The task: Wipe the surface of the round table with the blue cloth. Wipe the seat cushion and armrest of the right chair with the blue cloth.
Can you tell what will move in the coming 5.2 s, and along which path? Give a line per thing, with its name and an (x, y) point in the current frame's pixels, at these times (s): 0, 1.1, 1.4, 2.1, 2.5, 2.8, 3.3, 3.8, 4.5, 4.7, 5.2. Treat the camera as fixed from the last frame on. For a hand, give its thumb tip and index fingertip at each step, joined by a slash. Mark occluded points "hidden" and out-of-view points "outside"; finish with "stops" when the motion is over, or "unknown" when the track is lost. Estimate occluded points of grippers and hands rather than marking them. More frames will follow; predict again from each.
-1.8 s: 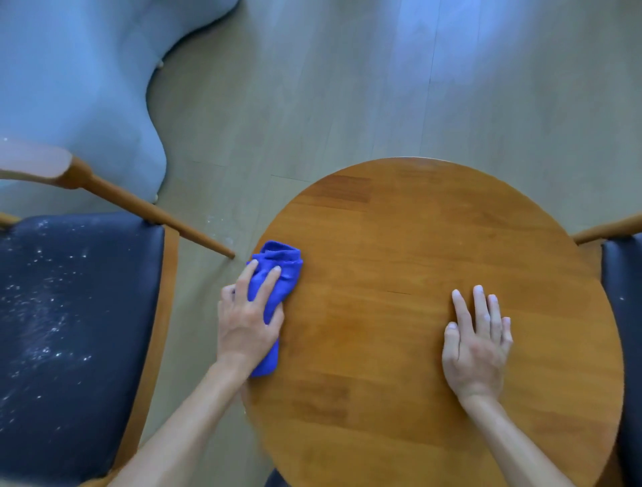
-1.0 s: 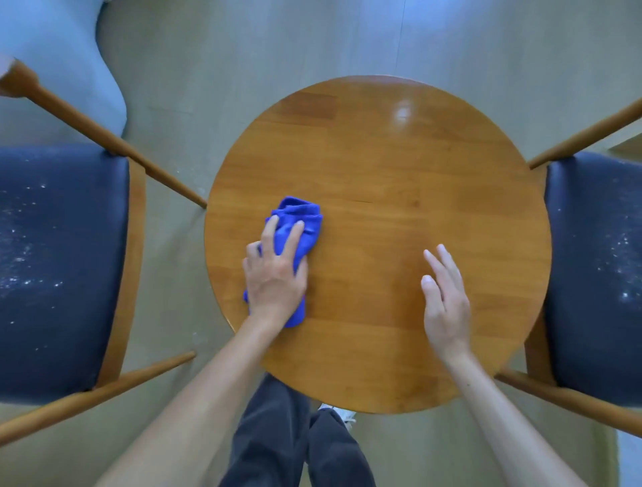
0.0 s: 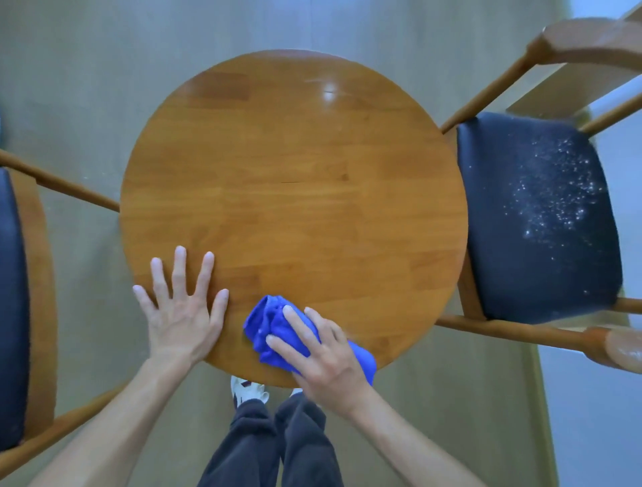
blue cloth: (299, 336) (443, 256) (459, 180) (470, 257) (619, 225) (610, 191) (516, 134) (503, 137) (605, 175) (553, 154) (593, 182)
left hand: (223, 293)/(206, 260) (221, 291)/(205, 263) (234, 286)/(206, 269) (404, 232)/(401, 193) (503, 189)/(502, 151) (543, 175)/(538, 143) (509, 186)/(486, 170) (507, 169)/(486, 150) (508, 165)/(498, 141) (498, 165)/(499, 140) (496, 167)/(490, 144)
right hand: (293, 347)/(277, 332) (426, 259)/(437, 230) (436, 184)/(454, 158) (462, 265)/(452, 228) (622, 211)/(620, 176) (614, 191)/(613, 155) (503, 146)/(512, 118) (504, 135)/(488, 134) (601, 175)/(606, 160) (543, 162)/(545, 139) (593, 197)/(596, 169)

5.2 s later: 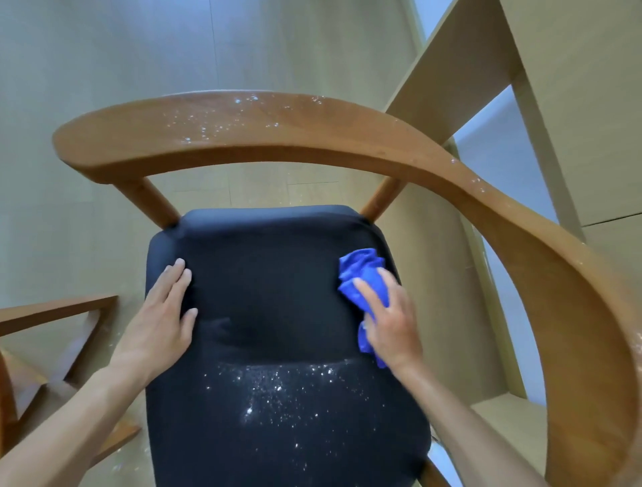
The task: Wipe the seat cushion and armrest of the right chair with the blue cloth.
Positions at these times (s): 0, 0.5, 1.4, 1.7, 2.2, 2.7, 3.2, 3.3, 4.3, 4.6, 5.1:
blue cloth: (366, 294) (281, 315) (220, 332) (205, 456) (194, 298) (242, 243) (250, 389) (211, 469) outside (385, 349) (247, 446)
left hand: (192, 307)/(185, 268) (174, 300)/(184, 263) (143, 300)/(174, 262) (127, 311)/(164, 268) (103, 330)/(108, 295) (120, 326)/(119, 287) (203, 344)/(198, 298) (202, 344)/(197, 297) (227, 367)/(198, 297) (229, 366)/(201, 297) (212, 388)/(208, 331)
right hand: (374, 313)/(361, 279) (268, 334)/(266, 296) (233, 351)/(196, 328) (199, 449)/(176, 470) (206, 313)/(172, 292) (252, 262)/(226, 230) (248, 423)/(231, 382) (223, 473)/(185, 467) outside (398, 370)/(381, 331) (262, 474)/(226, 439)

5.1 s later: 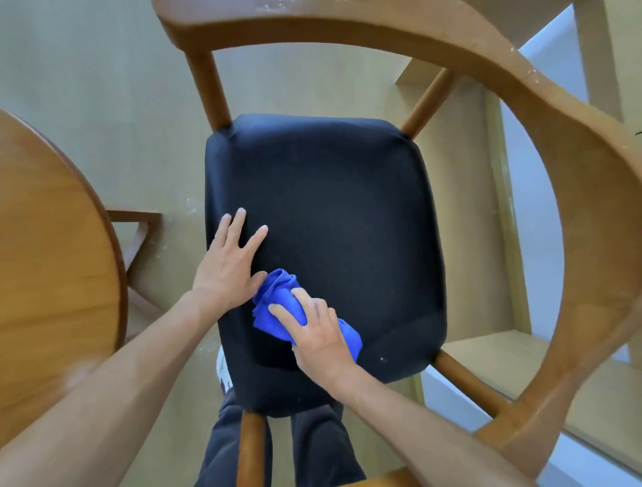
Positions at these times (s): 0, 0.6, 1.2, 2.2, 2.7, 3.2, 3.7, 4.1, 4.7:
blue cloth: (296, 314) (414, 341) (330, 318) (317, 299) (245, 151) (360, 237) (303, 221) (245, 34) (455, 20)
left hand: (267, 266)/(263, 219) (288, 311)/(266, 248) (284, 293)/(265, 241) (293, 359)/(252, 283) (297, 382)/(251, 301) (290, 291)/(258, 222) (285, 281)/(261, 217) (211, 129)/(199, 83) (279, 39)/outside
right hand: (308, 336)/(279, 306) (426, 357)/(419, 369) (339, 344)/(316, 319) (325, 315)/(303, 286) (258, 161)/(229, 136) (375, 241)/(349, 217) (309, 238)/(295, 204) (244, 22)/outside (438, 38)/outside

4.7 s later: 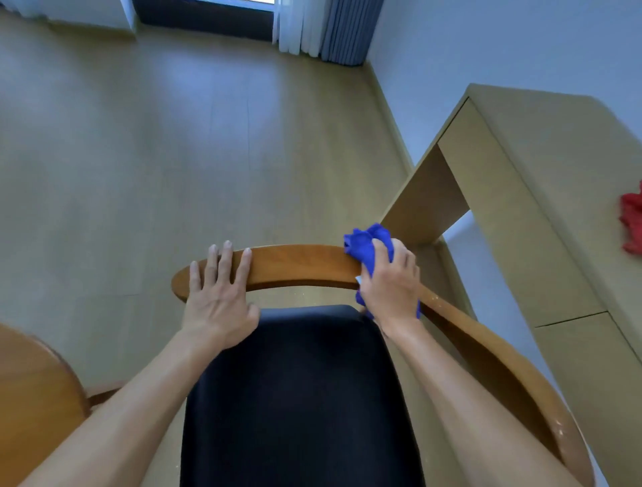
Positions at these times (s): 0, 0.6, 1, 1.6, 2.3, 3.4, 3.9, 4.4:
blue cloth: (376, 266) (332, 253) (491, 352) (579, 479) (567, 466) outside outside outside
left hand: (255, 294)/(244, 243) (271, 307)/(261, 244) (275, 305)/(260, 245) (411, 336)/(425, 281) (464, 372)/(492, 319) outside/(585, 486) outside outside
right hand: (367, 276)/(381, 253) (316, 257)/(329, 237) (483, 320)/(497, 311) (542, 461)/(608, 430) (536, 444)/(604, 428) outside outside outside

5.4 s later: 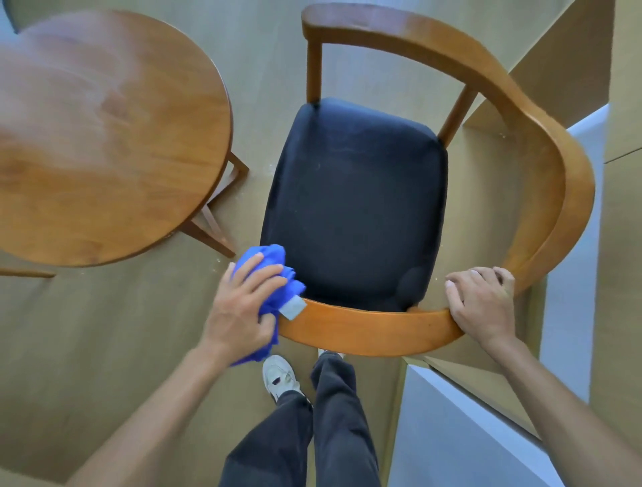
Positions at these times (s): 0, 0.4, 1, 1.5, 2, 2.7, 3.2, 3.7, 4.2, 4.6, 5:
blue cloth: (263, 296) (309, 304) (235, 293) (299, 305) (244, 261) outside hidden hidden hidden hidden hidden
left hand: (261, 311)/(280, 284) (345, 313)/(331, 304) (235, 260)/(242, 259) (313, 304)/(315, 301) (231, 235)/(243, 221) outside unknown
right hand: (458, 278)/(454, 284) (397, 292)/(397, 302) (397, 293)/(395, 304) (402, 293)/(397, 303) (388, 282)/(382, 286) outside unknown

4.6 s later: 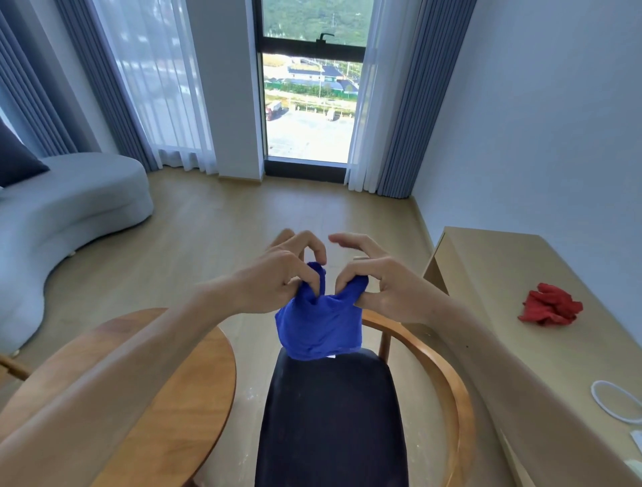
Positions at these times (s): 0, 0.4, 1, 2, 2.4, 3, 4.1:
blue cloth: (321, 319) (334, 321) (352, 379) (327, 436) (329, 367) (304, 459) (300, 436)
left hand: (300, 279)/(315, 299) (314, 263)/(335, 264) (347, 358)/(333, 334) (281, 402)/(283, 384) (279, 401)/(282, 379) (267, 394)/(278, 381) (299, 443)/(312, 429)
right hand: (349, 297)/(336, 296) (347, 296)/(337, 287) (350, 376)/(350, 345) (308, 435)/(316, 416) (314, 354)/(323, 341) (292, 458)/(279, 453) (343, 414)/(349, 397)

